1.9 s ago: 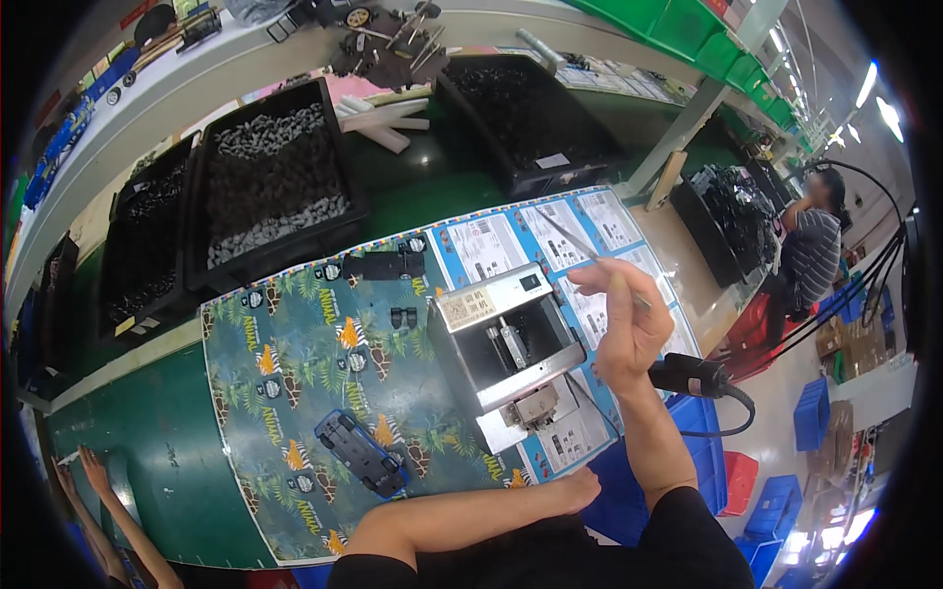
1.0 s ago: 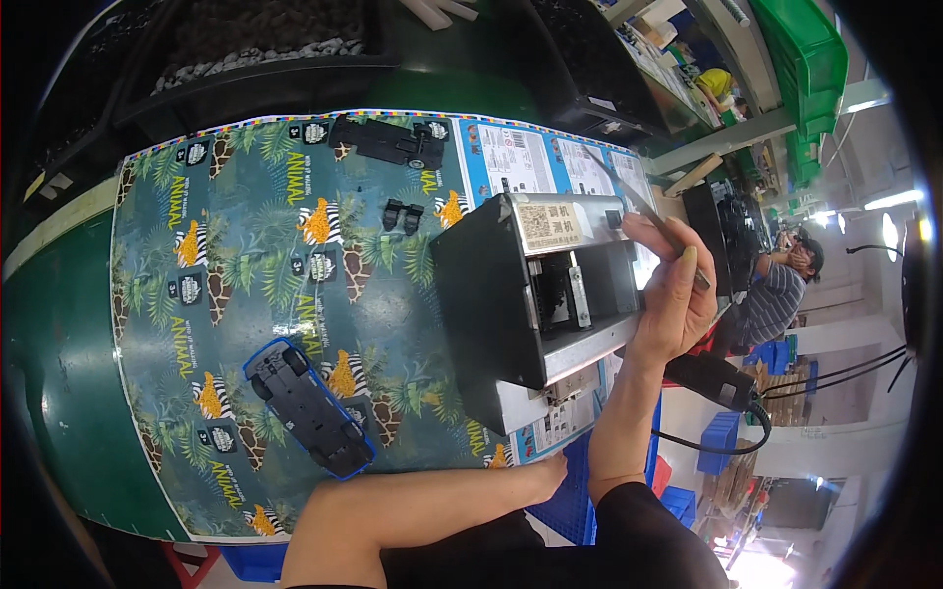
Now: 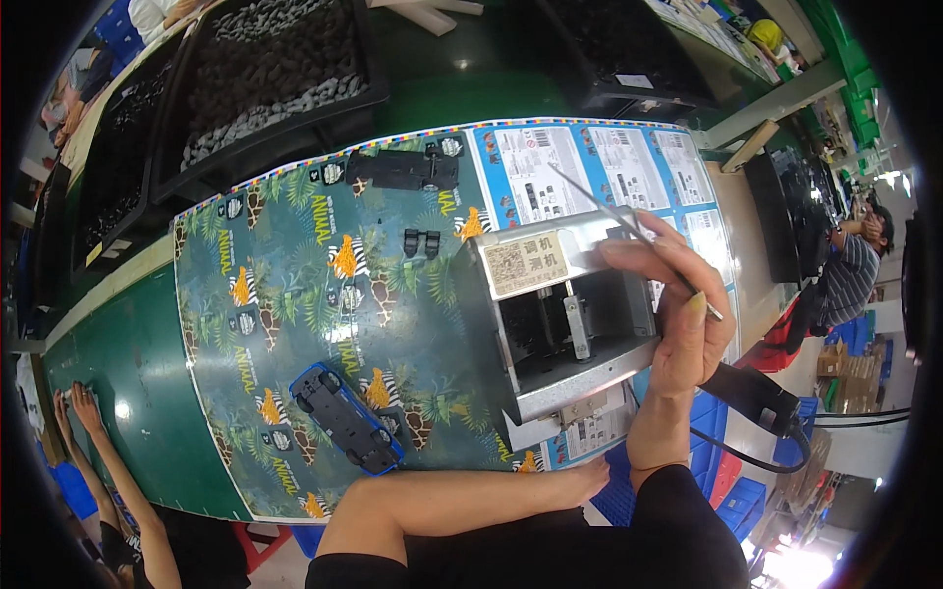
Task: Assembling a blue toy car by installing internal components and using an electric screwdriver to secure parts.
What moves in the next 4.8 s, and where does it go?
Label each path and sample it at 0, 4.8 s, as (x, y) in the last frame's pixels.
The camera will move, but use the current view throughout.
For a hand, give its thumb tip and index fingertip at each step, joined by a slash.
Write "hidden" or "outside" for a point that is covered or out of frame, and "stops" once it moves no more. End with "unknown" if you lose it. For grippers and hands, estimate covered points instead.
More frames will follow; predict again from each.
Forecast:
metal tweezers: (634, 231) (739, 268)
left hand: (582, 489)/(592, 475) (566, 464)/(574, 451)
right hand: (698, 309)/(653, 240) (700, 325)/(726, 280)

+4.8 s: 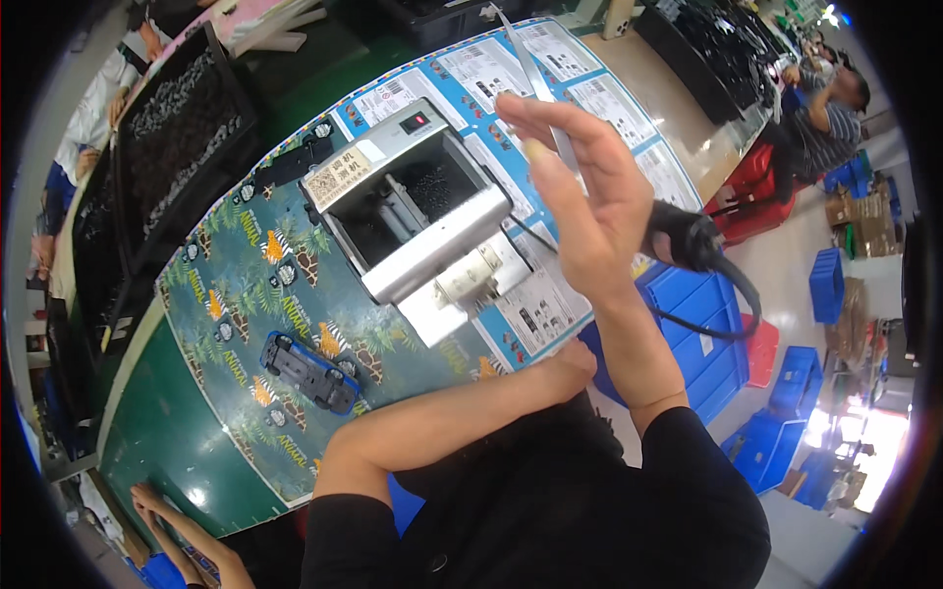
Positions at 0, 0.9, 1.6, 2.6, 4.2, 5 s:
metal tweezers: (541, 88) (579, 301) (567, 325) (511, 365) (535, 332) (534, 346)
left hand: (571, 377)/(576, 362) (472, 192)/(419, 115) (455, 282)/(439, 272) (519, 313)/(522, 324) (594, 415)/(595, 407) (625, 424)/(625, 416)
right hand: (530, 159)/(535, 105) (592, 327)/(585, 297) (590, 349)/(573, 328) (528, 386)/(516, 377) (540, 355)/(528, 349) (536, 365)/(524, 360)

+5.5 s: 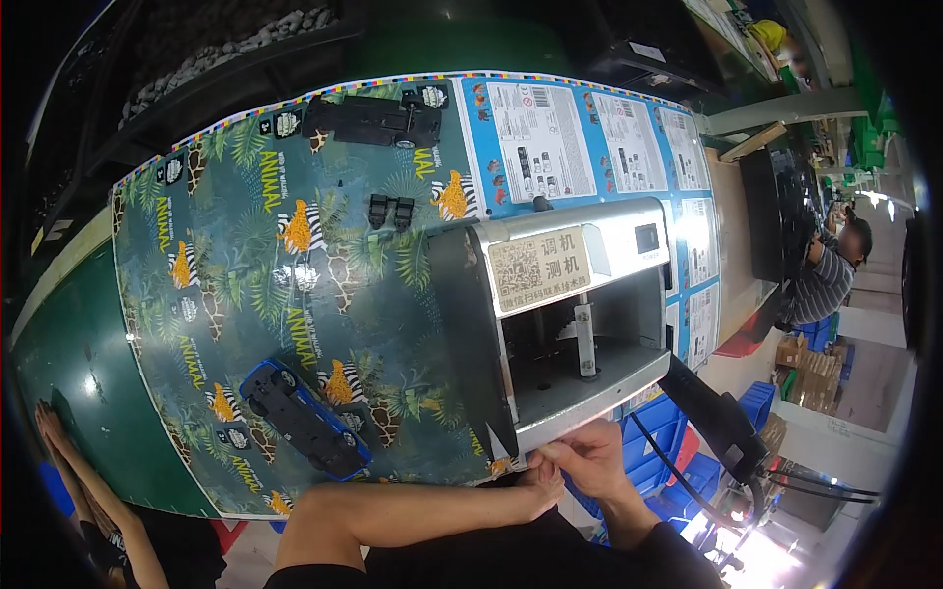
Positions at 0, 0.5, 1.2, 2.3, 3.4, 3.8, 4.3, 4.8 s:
metal tweezers: hidden hidden hidden (552, 412) (550, 413) (546, 437) (550, 451) (552, 440)
left hand: (552, 490)/(552, 484) (552, 493)/(552, 489) (546, 491)/(542, 489) (545, 471)/(544, 466) (562, 473)/(568, 471) (579, 478)/(577, 479) (576, 486)/(575, 485) (564, 482)/(568, 478)
right hand: (548, 448)/(537, 442) (551, 455)/(541, 442) (550, 449)/(541, 439) (554, 425)/(539, 430) (549, 427)/(540, 435) (542, 456)/(538, 459) (541, 468)/(540, 457) (544, 464)/(543, 451)

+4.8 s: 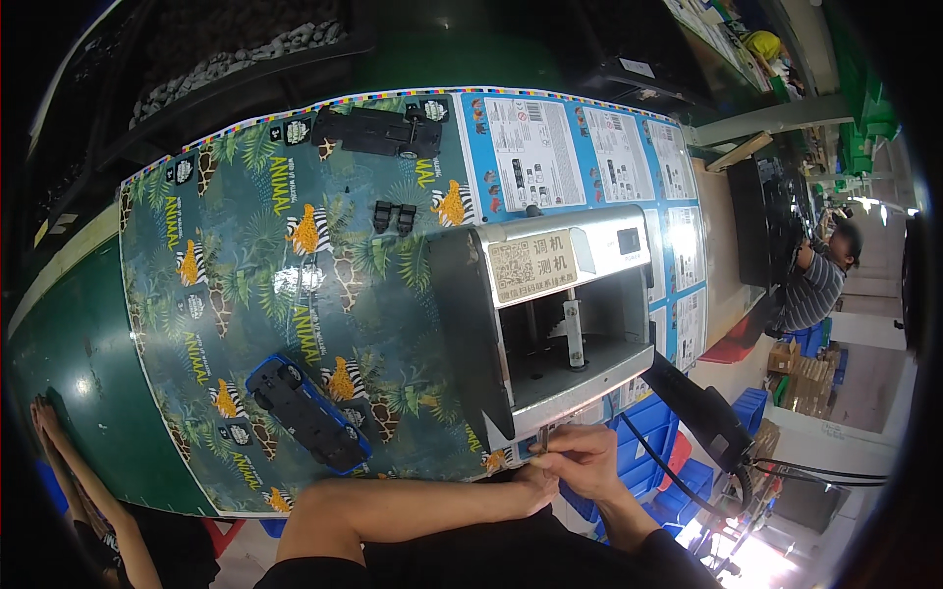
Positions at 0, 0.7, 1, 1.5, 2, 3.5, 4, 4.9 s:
metal tweezers: (544, 439) (573, 461) (570, 381) (568, 353) hidden hidden hidden hidden
left hand: (556, 484)/(560, 479) (535, 466)/(532, 461) (524, 458)/(522, 451) (527, 462)/(525, 454) (534, 475)/(529, 469) (537, 485)/(533, 480) stops
right hand: (536, 462)/(536, 451) (573, 481)/(572, 481) (614, 403)/(619, 393) (620, 360)/(637, 346) (642, 303)/(665, 246) (631, 326)/(663, 250) (635, 330)/(666, 251) (641, 328)/(676, 249)

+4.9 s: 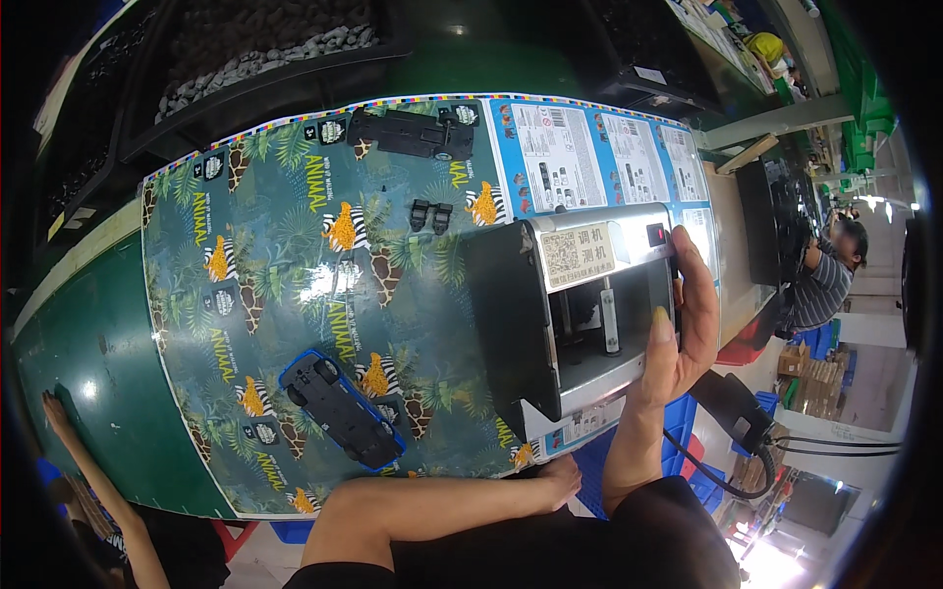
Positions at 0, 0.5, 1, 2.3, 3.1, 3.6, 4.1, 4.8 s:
blue toy car: (342, 409) (342, 409) (342, 409) (334, 378) (473, 506) (478, 513) (493, 505) (447, 472)
black electric screwdriver: (731, 409) (731, 409) (731, 409) (716, 350) outside outside outside (722, 496)
left hand: (558, 487)/(553, 484) (558, 488)/(556, 483) (558, 487)/(552, 484) (316, 353)/(283, 336) (494, 489)/(484, 463) (502, 497)/(495, 469) (517, 491)/(514, 471) (461, 473)/(438, 414)
right hand: (663, 314)/(690, 243) (663, 315)/(690, 242) (659, 318)/(689, 245) (719, 328)/(735, 297) outside/(680, 580) outside/(609, 587) outside/(617, 577) (720, 485)/(724, 465)

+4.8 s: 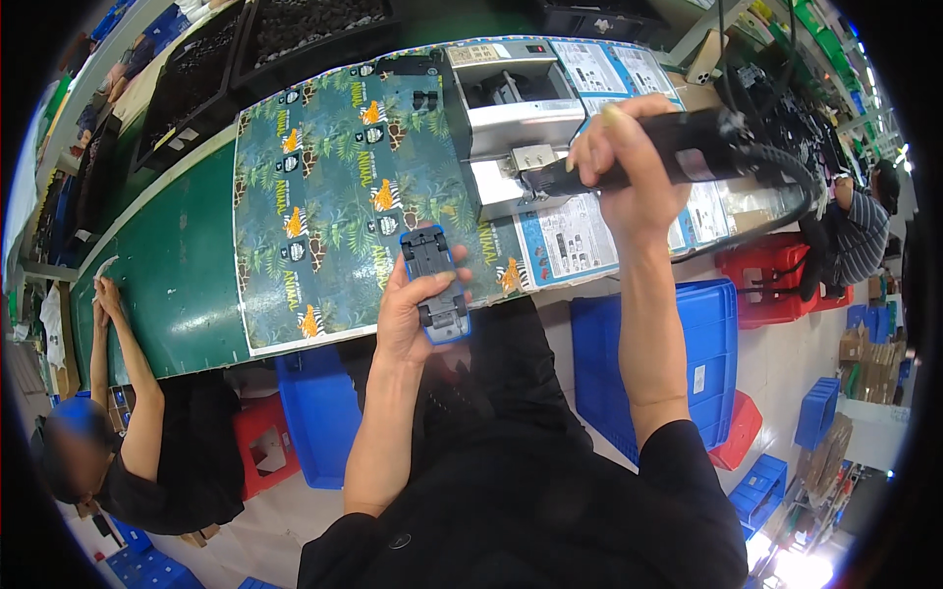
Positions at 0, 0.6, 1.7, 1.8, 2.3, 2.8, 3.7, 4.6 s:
blue toy car: (436, 284) (431, 278) (442, 277) (436, 280) (423, 278) (269, 250) hidden (90, 276)
black electric screwdriver: (641, 159) (621, 235) (551, 332) (545, 329) (607, 340) (643, 246) (654, 229) (652, 205)
blue toy car: hidden hidden hidden hidden hidden hidden (117, 24) (85, 91)
left hand: (446, 278)/(431, 232) (451, 276)/(431, 218) (470, 273)/(454, 220) (468, 276)/(454, 222) (447, 250)/(452, 227) (356, 287)/(334, 208) unknown
right hand: (604, 122)/(615, 124) (670, 218)/(637, 203) (528, 416)/(519, 348) (525, 410)/(528, 349) (603, 421)/(578, 357) (629, 230)/(634, 220) (644, 211)/(648, 207) (632, 189)/(643, 175)

